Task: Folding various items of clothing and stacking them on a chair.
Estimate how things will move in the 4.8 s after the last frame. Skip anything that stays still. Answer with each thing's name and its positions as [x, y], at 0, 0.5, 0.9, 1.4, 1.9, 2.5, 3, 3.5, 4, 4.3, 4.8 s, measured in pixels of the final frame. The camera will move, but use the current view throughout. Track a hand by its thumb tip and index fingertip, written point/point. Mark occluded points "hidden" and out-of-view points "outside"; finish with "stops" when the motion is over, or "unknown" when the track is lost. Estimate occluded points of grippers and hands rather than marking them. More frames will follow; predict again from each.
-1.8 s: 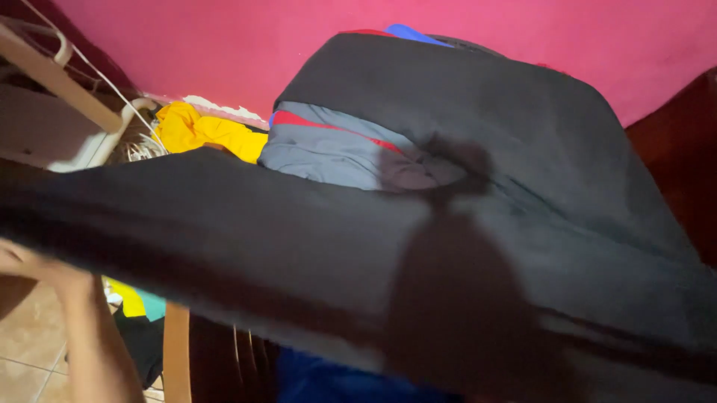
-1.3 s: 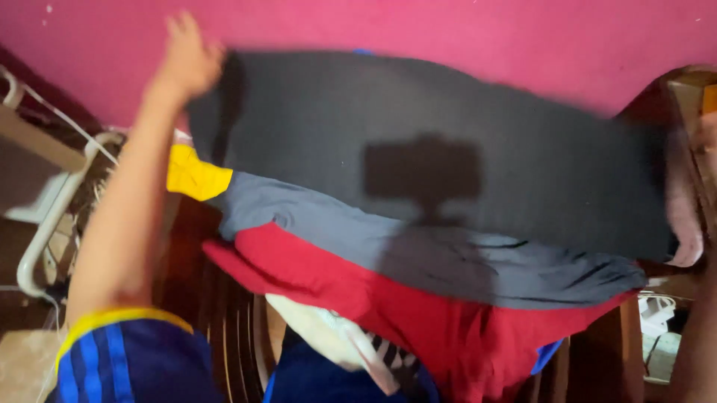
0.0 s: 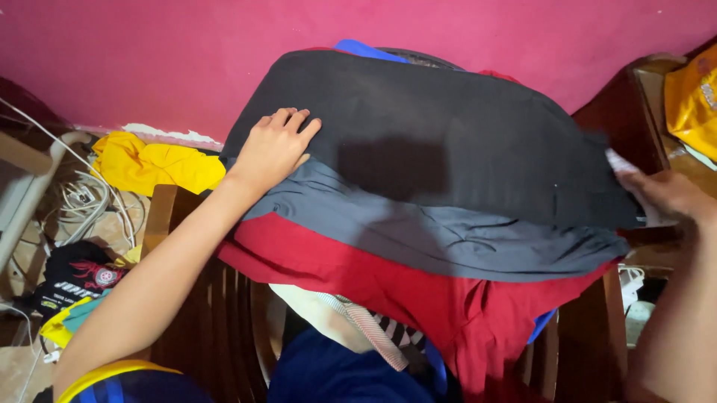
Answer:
black trousers: [420, 134] [435, 137] [452, 134] [473, 64] [452, 191] [430, 188] [410, 182] [410, 185] [409, 184] [400, 183] [399, 178]
left hand: [303, 157]/[314, 122] [293, 144]/[315, 118] [269, 125]/[295, 84] [198, 46]/[201, 16] [304, 222]/[344, 183] [566, 245]/[578, 230] [526, 196]/[514, 172] [534, 271]/[566, 227] [543, 289]/[552, 256] [540, 279]/[543, 262] [532, 280]/[545, 264]
right hand: [619, 170]/[636, 206] [604, 183]/[590, 198] [620, 162]/[599, 172] outside [687, 219]/[708, 174] [633, 206]/[670, 213] [618, 154]/[616, 155] [521, 142]/[526, 128] [542, 135]/[537, 119] [582, 142]/[578, 153] [565, 146]/[566, 158]

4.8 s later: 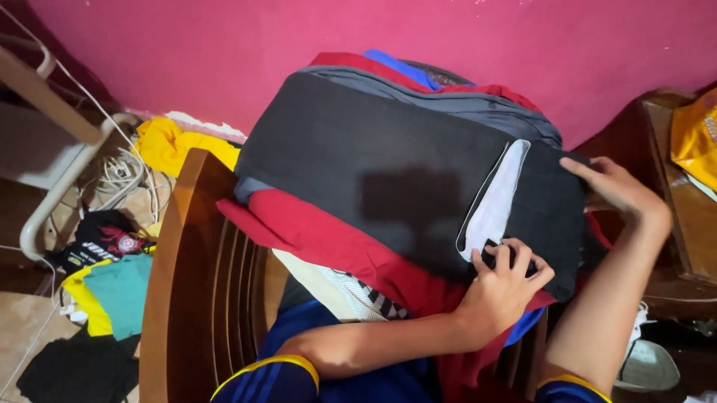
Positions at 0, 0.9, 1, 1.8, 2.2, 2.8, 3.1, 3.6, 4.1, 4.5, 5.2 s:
black trousers: [403, 174] [363, 163] [367, 162] [373, 150] [403, 138] [405, 178] [387, 172] [369, 161] [372, 165] [374, 165] [370, 156]
left hand: [514, 275]/[528, 260] [347, 209]/[333, 200] [393, 237]/[389, 196] [404, 200]/[407, 178] [455, 189]/[463, 155] [438, 268]/[435, 243] [390, 234]/[382, 229] [443, 260]/[432, 219] [442, 279]/[460, 257] [425, 284]/[443, 233] [395, 204]/[410, 195]
right hand: [561, 159]/[563, 174] [422, 113]/[440, 117] [423, 113]/[439, 117] [508, 87]/[480, 94] [489, 96]/[473, 91] [513, 94]/[487, 111] [504, 90]/[490, 112] [454, 103]/[456, 126] [453, 103]/[459, 125] [472, 97]/[461, 109] [491, 93]/[473, 93]

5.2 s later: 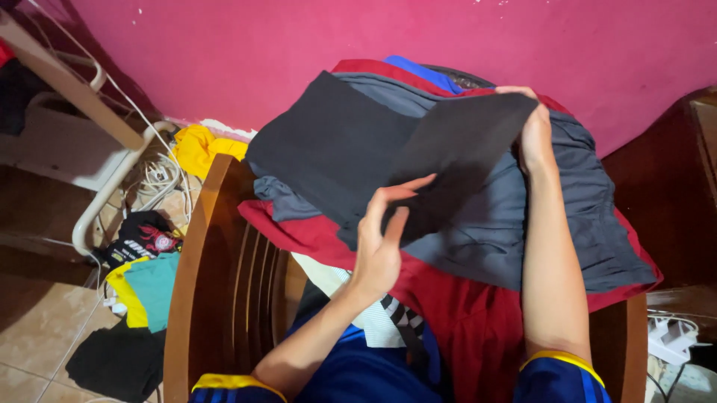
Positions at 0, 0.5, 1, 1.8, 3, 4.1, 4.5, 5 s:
black trousers: [387, 157] [430, 182] [427, 183] [435, 186] [88, 245] [154, 237] stops
gray pants: [487, 218] [487, 218] [487, 218] [487, 218] [487, 218] [449, 179] [450, 193] [470, 195]
left hand: [406, 204]/[423, 196] [355, 196]/[357, 162] [380, 180]/[351, 187] [404, 178]/[380, 151] [153, 166]/[92, 168] [217, 68]/[200, 59] [366, 251]/[366, 224] [381, 259]/[376, 217]
right hand: [515, 93]/[496, 93] [535, 90]/[506, 93] [498, 94]/[491, 104] [493, 96]/[487, 104] [500, 98]/[495, 110] [641, 288]/[629, 268] [605, 319]/[617, 280] outside

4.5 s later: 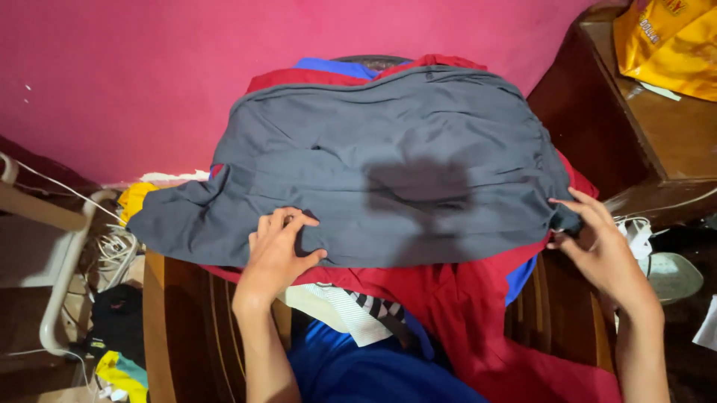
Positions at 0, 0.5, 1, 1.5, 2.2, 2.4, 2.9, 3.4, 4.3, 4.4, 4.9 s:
gray pants: [387, 174] [403, 169] [398, 186] [392, 166] [379, 176] [384, 154] [384, 229] [371, 153] [339, 153] stops
left hand: [324, 254]/[316, 228] [333, 259]/[316, 221] [138, 162]/[143, 154] [238, 117]/[241, 104] [147, 133]/[154, 117] [94, 149]/[108, 120] outside [215, 131]/[191, 110] [397, 139]/[395, 132] [398, 144]/[401, 139] [437, 184]/[415, 152]
right hand: [554, 241]/[552, 203] [692, 205]/[697, 206] [704, 184]/[672, 165] [546, 153]/[587, 183] [557, 191]/[566, 174] [647, 138]/[643, 124] [664, 113]/[652, 114] [546, 133]/[564, 127] [412, 95]/[407, 77] [426, 73]/[424, 64] [443, 73]/[436, 77]

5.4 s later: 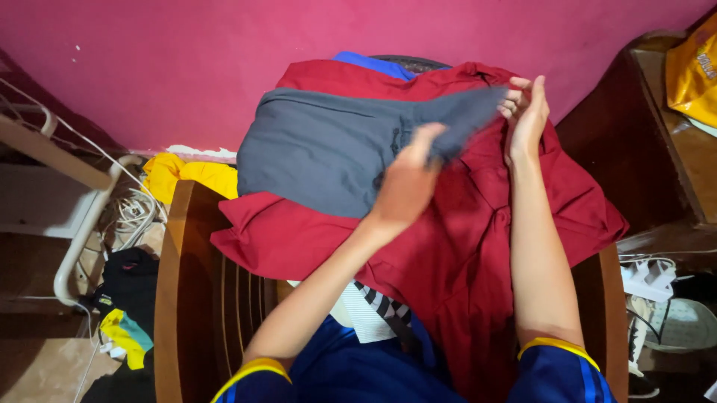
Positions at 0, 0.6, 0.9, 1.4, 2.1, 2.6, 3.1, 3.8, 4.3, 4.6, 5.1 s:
gray pants: [353, 151] [318, 151] [316, 146] [351, 145] [325, 167] [319, 152] [404, 202] [387, 188] [196, 150] [25, 281] [132, 308]
left hand: [434, 162]/[445, 129] [331, 188]/[299, 146] [357, 210]/[343, 155] [430, 198]/[426, 151] [346, 214]/[318, 188] [375, 193]/[360, 172] [424, 219]/[425, 197] [364, 188]/[334, 172] [119, 175]/[134, 143] [85, 241]/[42, 254] [46, 229]/[11, 229]
right hand: [543, 80]/[514, 82] [532, 79]/[504, 80] [528, 80]/[502, 83] [528, 79]/[500, 83] [520, 82]/[497, 86] [518, 79]/[496, 84] [525, 77]/[500, 80] [520, 79]/[498, 82] [518, 81]/[497, 87] [510, 83]/[496, 87] [493, 249]/[518, 287]

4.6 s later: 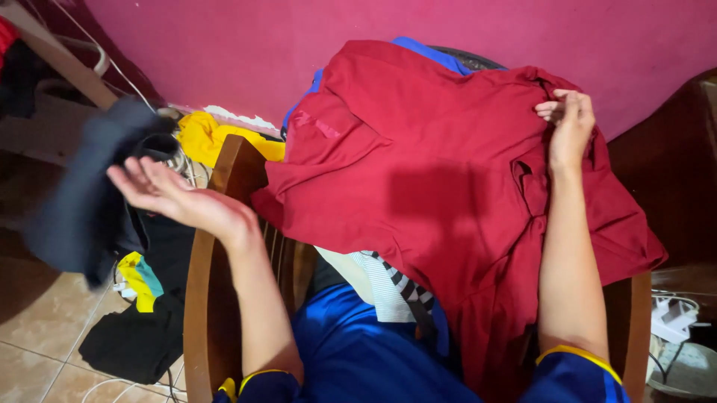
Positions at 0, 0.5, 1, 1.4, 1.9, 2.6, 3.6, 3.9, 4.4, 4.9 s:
gray pants: [90, 196] [181, 237] stops
red long-sleeved shirt: [448, 185] [448, 185] [460, 188] [464, 195] [467, 202] [463, 162] [468, 154] [466, 153] [479, 165] [459, 152]
left hand: [152, 168]/[112, 173] [192, 123]/[169, 114] [351, 245]/[361, 179] [296, 221]/[314, 204] [283, 208]/[292, 211] [316, 130]/[286, 106] [442, 254]/[446, 234] [534, 312]/[537, 309] [376, 238]/[393, 213] [322, 127]/[328, 122]
right hand: [574, 91]/[558, 93] [538, 247]/[555, 289] [551, 351]/[537, 338] [583, 355]/[558, 341] outside [573, 226]/[573, 231] [600, 218]/[549, 201] [602, 203]/[566, 169] [581, 198]/[554, 194] [579, 193]/[571, 189]

